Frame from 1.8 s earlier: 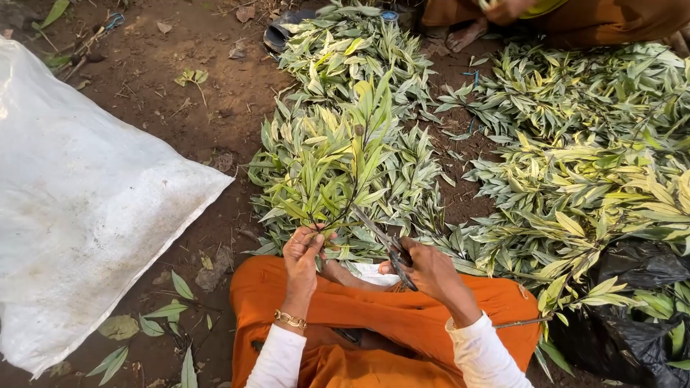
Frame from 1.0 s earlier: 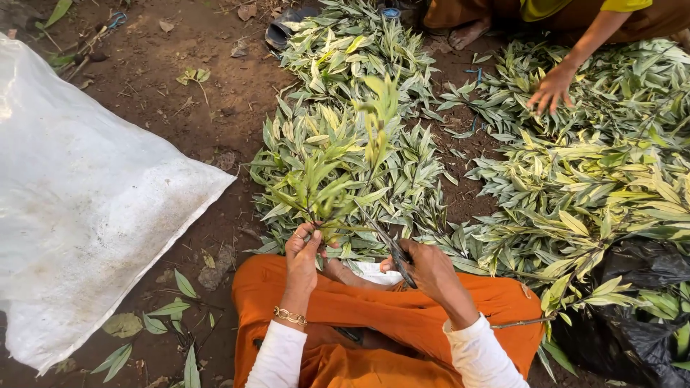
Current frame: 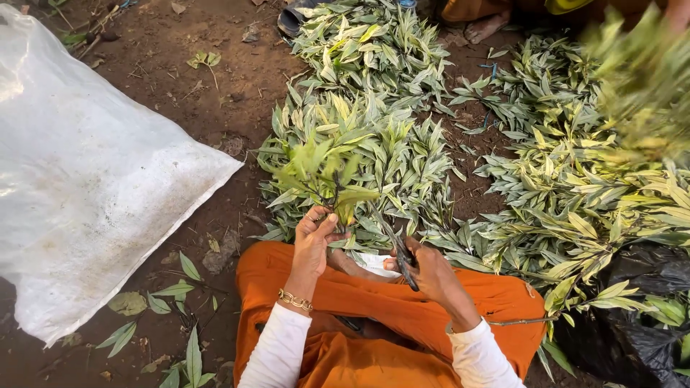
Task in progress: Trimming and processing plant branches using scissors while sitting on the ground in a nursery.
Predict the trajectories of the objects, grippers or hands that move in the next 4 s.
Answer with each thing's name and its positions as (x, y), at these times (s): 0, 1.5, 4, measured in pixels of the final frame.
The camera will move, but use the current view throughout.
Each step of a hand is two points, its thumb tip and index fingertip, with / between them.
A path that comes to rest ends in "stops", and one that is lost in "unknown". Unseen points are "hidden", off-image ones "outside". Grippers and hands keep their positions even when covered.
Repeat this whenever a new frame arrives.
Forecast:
forked branch with bright green leaves: (321, 178) (327, 210) (369, 148)
large woody branch with dense pale leaves: hidden (600, 256) (625, 252)
left hand: (334, 216)/(332, 212) (369, 228)/(372, 228) (389, 267)/(396, 261)
right hand: (392, 264)/(397, 256) (398, 268)/(386, 274) (651, 279)/(653, 277)

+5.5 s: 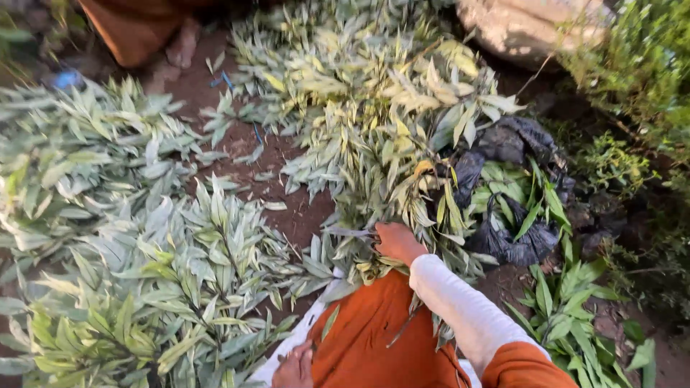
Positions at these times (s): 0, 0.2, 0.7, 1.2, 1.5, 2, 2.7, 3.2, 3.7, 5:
black-handled metal scissors: (364, 234) (369, 237) (426, 217) (463, 145) (641, 107) outside outside outside outside (437, 211)
sprig with long narrow green leaves: hidden hidden hidden (453, 162) (477, 170) (251, 363) outside outside outside hidden
left hand: (308, 354)/(309, 345) (320, 345)/(320, 334) (332, 350)/(335, 337) (321, 350)/(323, 339) (335, 339)/(339, 326) (292, 372)/(296, 379) outside outside (240, 372)/(241, 366) (182, 329)/(141, 311)
right hand: (379, 245)/(383, 234) (383, 253)/(387, 238) (423, 244)/(430, 232) (447, 170)/(455, 166) (567, 123)/(590, 114) outside outside outside outside (416, 214)/(430, 210)

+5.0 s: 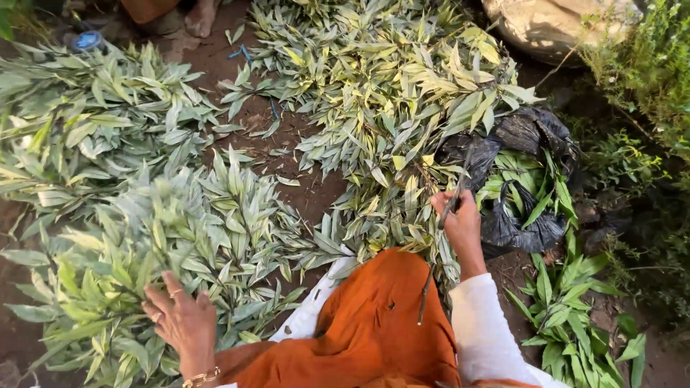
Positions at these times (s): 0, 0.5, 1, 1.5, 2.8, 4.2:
black-handled metal scissors: (454, 199) (374, 176) (437, 235) (391, 313) (341, 338) (312, 336)
tall branch with broad gray-green and cream leaves: hidden (384, 166) (403, 179) (358, 195) (257, 241) (241, 247)
left hand: (201, 293)/(164, 272) (277, 288)/(256, 274) (330, 306)/(331, 299) (364, 316)/(369, 300) (213, 368)/(208, 360) (197, 382)/(184, 375)
right hand: (433, 201)/(446, 198) (367, 193)/(384, 196) (420, 241)/(425, 232) (370, 323)/(378, 318) outside/(331, 346) (302, 379)/(317, 345)

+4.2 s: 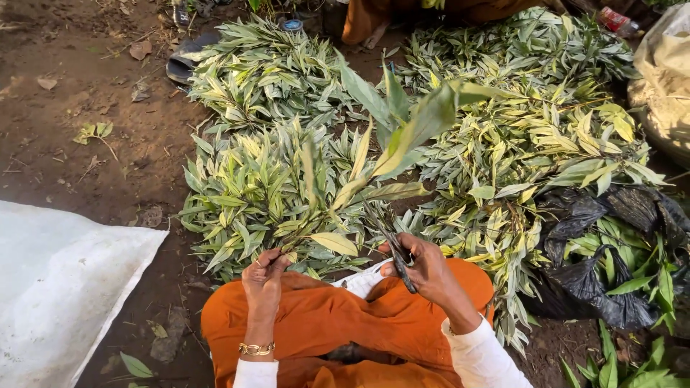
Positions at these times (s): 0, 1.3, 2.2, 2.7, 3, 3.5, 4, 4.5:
black-handled metal scissors: (396, 249) (379, 240) (316, 257) (315, 248) (309, 250) (363, 245) (346, 263) (344, 256)
tall branch with broad gray-green and cream leaves: (356, 183) (336, 182) (272, 169) (281, 161) (278, 172) (286, 168) (309, 162) (323, 163)
left hand: (286, 262)/(281, 251) (276, 265)/(274, 254) (268, 248)/(267, 238) (273, 247)/(274, 237) (280, 246)/(279, 240) (287, 240)/(287, 237) (299, 233)/(301, 233) (302, 229)/(302, 232)
right hand: (379, 272)/(394, 262) (367, 256)/(372, 251) (322, 275)/(330, 261) (325, 265)/(331, 259) (327, 266)/(333, 257) (360, 262)/(365, 255) (347, 282)/(360, 278) (347, 272)/(364, 266)

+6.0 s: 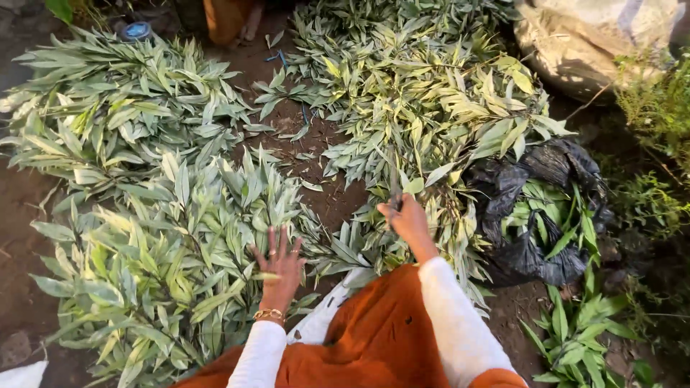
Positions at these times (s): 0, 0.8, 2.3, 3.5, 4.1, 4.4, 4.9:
black-handled metal scissors: (395, 192) (466, 234) (348, 341) (279, 343) (247, 348) (222, 352) (262, 322)
dark-stemmed sprig with yellow-green leaves: (404, 178) (444, 142) (245, 270) (220, 279) (189, 294) (143, 307) (201, 365)
left hand: (303, 257)/(300, 233) (373, 287)/(375, 276) (262, 352)/(254, 348) (222, 361)/(222, 359) (193, 379)/(194, 376) outside (194, 381)/(195, 373)
right hand: (379, 207)/(391, 207) (425, 250)/(440, 239) (337, 368)/(341, 346) (281, 341)/(297, 360) (258, 379)/(277, 359) (234, 374)/(254, 356) (225, 342)/(233, 319)

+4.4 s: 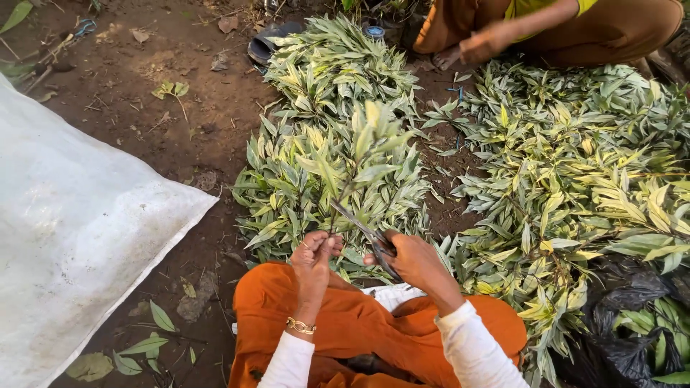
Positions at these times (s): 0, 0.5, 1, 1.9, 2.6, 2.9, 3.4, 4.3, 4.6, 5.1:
black-handled metal scissors: (372, 237) (426, 225) (463, 225) (464, 255) (462, 268) (463, 280) (454, 279) (551, 256) (540, 251) (562, 268)
dark-stemmed sprig with yellow-green leaves: (350, 178) (360, 234) (402, 225) (417, 266) (442, 269) (455, 266) (445, 273) hidden hidden hidden
left hand: (330, 238)/(331, 237) (351, 240)/(353, 236) (381, 238)/(385, 242) (402, 262)/(405, 262) (449, 263)/(454, 252) (434, 246)/(439, 245) (438, 252)/(444, 254) (351, 183)/(337, 161) (341, 193)/(327, 172) (459, 266)/(463, 253)
right hand: (374, 255)/(386, 256) (397, 222)/(409, 213) (441, 234)/(439, 225) (437, 263)/(443, 251) (441, 263)/(452, 258) (448, 294)/(451, 289) (440, 313)/(445, 294) (534, 255)/(539, 263) (521, 257)/(534, 260) (535, 269)/(545, 267)

